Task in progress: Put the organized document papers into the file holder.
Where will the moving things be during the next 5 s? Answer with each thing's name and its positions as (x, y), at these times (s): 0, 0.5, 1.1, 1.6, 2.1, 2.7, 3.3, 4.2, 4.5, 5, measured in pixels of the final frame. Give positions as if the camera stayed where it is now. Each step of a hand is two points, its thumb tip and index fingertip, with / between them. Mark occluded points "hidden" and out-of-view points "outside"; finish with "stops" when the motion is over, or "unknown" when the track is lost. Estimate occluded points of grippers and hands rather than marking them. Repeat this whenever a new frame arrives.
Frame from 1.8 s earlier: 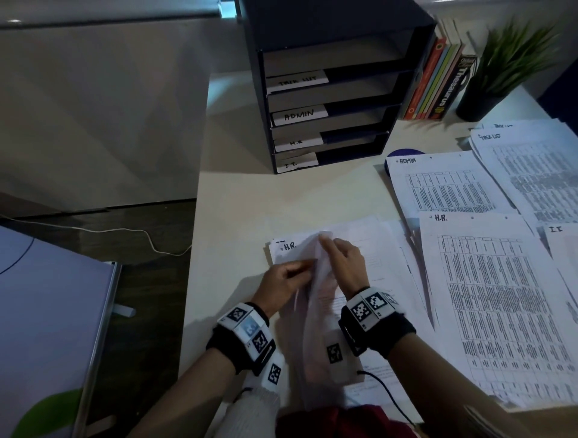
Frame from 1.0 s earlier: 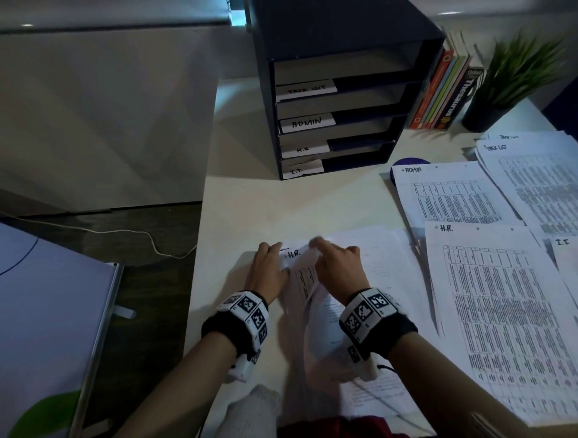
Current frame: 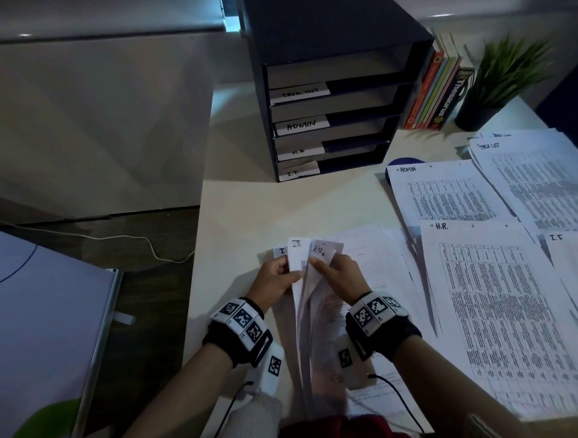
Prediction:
H.R. sheet with printed table: (293, 280) (291, 283) (281, 280) (289, 223) (373, 93) outside (511, 303) (506, 308) stops
bunch of I.T. text sheets: (348, 323) (347, 323) (347, 324) (358, 332) (364, 330) (364, 330) (364, 330) (364, 330) (347, 330) (338, 329)
left hand: (298, 273)/(305, 261) (297, 252)/(301, 258) (285, 266)/(291, 269) (243, 189)/(251, 195) (268, 57)/(285, 59) (502, 174)/(562, 175) (429, 252)/(420, 238) (298, 258)/(277, 250) (296, 264)/(303, 259) (269, 255)/(264, 240)
right hand: (312, 259)/(319, 273) (320, 248)/(323, 227) (302, 252)/(294, 229) (309, 261)/(305, 250) (419, 156)/(430, 139) outside/(546, 203) (569, 278)/(562, 286) (364, 297)/(356, 271) (344, 303)/(339, 252) (321, 286)/(326, 277)

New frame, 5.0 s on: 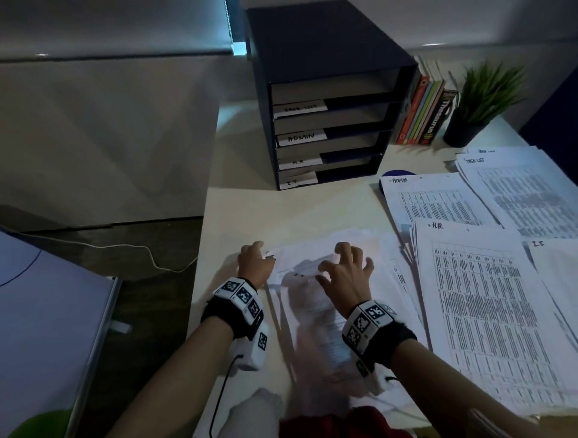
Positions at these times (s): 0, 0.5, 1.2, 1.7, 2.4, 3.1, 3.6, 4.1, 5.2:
bunch of I.T. text sheets: (334, 325) (337, 330) (348, 332) (345, 331) (347, 327) (343, 324) (346, 214) (477, 239) (576, 294)
left hand: (269, 256)/(265, 244) (273, 261)/(276, 243) (276, 262)/(272, 245) (295, 251)/(300, 279) (291, 268)/(292, 270) (296, 232)/(308, 247) (303, 203)/(303, 196) (452, 226)/(444, 218) (497, 264)/(503, 265)
right hand: (318, 286)/(322, 277) (314, 280)/(309, 251) (325, 295)/(316, 275) (345, 305)/(326, 269) (330, 305)/(311, 262) (324, 248)/(326, 250) (388, 202)/(419, 179) outside (566, 288)/(569, 265)

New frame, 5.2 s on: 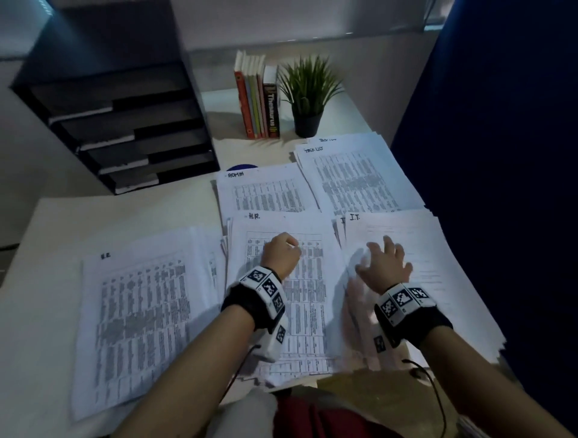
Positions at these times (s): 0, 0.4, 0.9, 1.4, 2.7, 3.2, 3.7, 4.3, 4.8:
bunch of H.R. table sheets: (144, 316) (144, 316) (142, 319) (115, 319) (119, 318) (121, 316) (116, 317) (143, 322) (148, 321)
left hand: (293, 247)/(295, 248) (134, 252)/(144, 258) (94, 269)/(93, 251) (102, 271)/(114, 251) (91, 272)/(94, 241) (101, 274)/(107, 262) (88, 259)/(108, 251) (94, 263)/(102, 248) (104, 269)/(118, 270)
right hand: (355, 262)/(365, 241) (206, 280)/(208, 254) (155, 317)/(152, 281) (123, 270)/(138, 281) (141, 250)/(126, 264) (119, 255)/(120, 269) (117, 245)/(125, 255) (134, 278)/(126, 275) (139, 274)/(157, 252)

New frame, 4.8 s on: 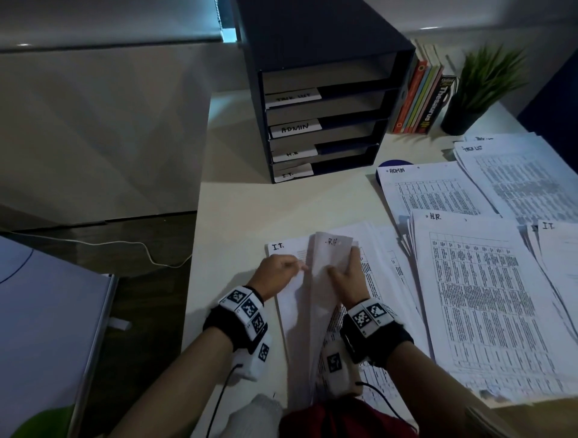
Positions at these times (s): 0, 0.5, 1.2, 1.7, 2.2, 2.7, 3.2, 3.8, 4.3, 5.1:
bunch of H.R. table sheets: (341, 316) (346, 313) (395, 234) (464, 298) (485, 302) stops
second bunch of I.T. text sheets: (294, 312) (294, 312) (294, 312) (294, 312) (294, 312) (336, 310) stops
left hand: (296, 259)/(302, 261) (338, 275)/(315, 247) (374, 228)/(378, 221) (427, 286)/(400, 258) (349, 257)/(346, 249) (283, 256)/(266, 238) (310, 264)/(313, 255) (311, 267)/(310, 249) (312, 263)/(305, 249) (305, 266)/(300, 257)
right hand: (329, 267)/(341, 246) (340, 259)/(346, 224) (453, 238)/(450, 239) (529, 289)/(541, 269) (414, 271)/(409, 255) (329, 296)/(318, 267) (316, 252)/(320, 266) (306, 252)/(309, 257) (308, 254)/(312, 268) (324, 261)/(320, 248)

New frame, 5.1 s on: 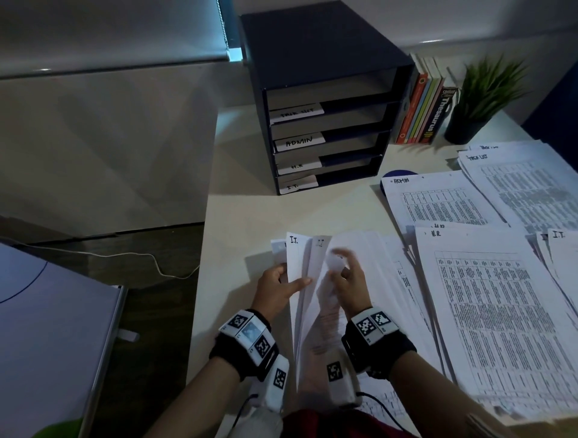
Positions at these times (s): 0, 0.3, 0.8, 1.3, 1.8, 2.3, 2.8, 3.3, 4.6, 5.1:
second bunch of I.T. text sheets: (339, 321) (334, 319) (333, 325) (341, 323) (414, 304) outside outside (535, 243) stops
stack of mixed-label table sheets: (297, 268) (297, 268) (297, 268) (297, 268) (297, 268) (297, 268) (297, 268) (297, 268) (357, 340) (353, 336)
left hand: (310, 278)/(306, 268) (300, 274)/(297, 269) (344, 315)/(332, 285) (352, 301)/(328, 256) (379, 276)/(376, 222) (550, 207)/(549, 194) outside (538, 274)/(530, 266) (332, 278)/(325, 297) (296, 264)/(277, 250)
right hand: (330, 272)/(325, 259) (331, 268)/(336, 266) (336, 266)/(343, 259) (358, 277)/(380, 240) (450, 220)/(383, 221) outside outside outside (347, 279)/(337, 266) (319, 284)/(323, 301)

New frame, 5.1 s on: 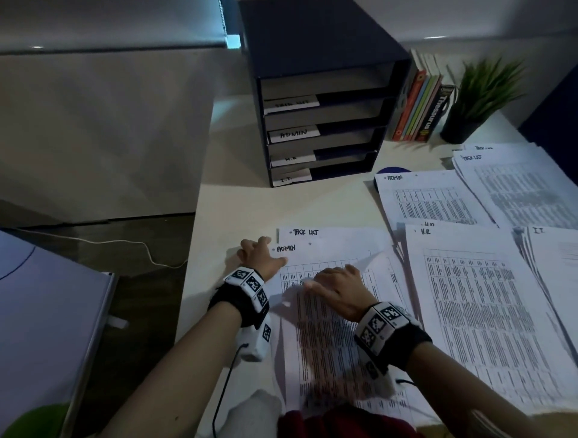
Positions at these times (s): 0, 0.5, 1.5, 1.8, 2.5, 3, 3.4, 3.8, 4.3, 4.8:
stack of mixed-label table sheets: (339, 330) (336, 329) (340, 323) (339, 322) (338, 318) (339, 321) (341, 323) (342, 323) (337, 321) (343, 329)
left hand: (286, 257)/(268, 242) (296, 247)/(293, 271) (282, 235)/(276, 240) (295, 241)/(295, 236) (289, 239)/(300, 251) (294, 251)/(295, 248) (284, 260)/(295, 252) (291, 258)/(288, 237) (292, 261)/(288, 272) (310, 277)/(308, 282)
right hand: (305, 277)/(311, 294) (314, 298)/(315, 280) (303, 257)/(305, 265) (318, 267)/(311, 261) (321, 254)/(311, 229) (323, 270)/(319, 262) (320, 269)/(320, 261) (320, 275)/(319, 273) (315, 265)/(320, 251) (322, 280)/(331, 238)

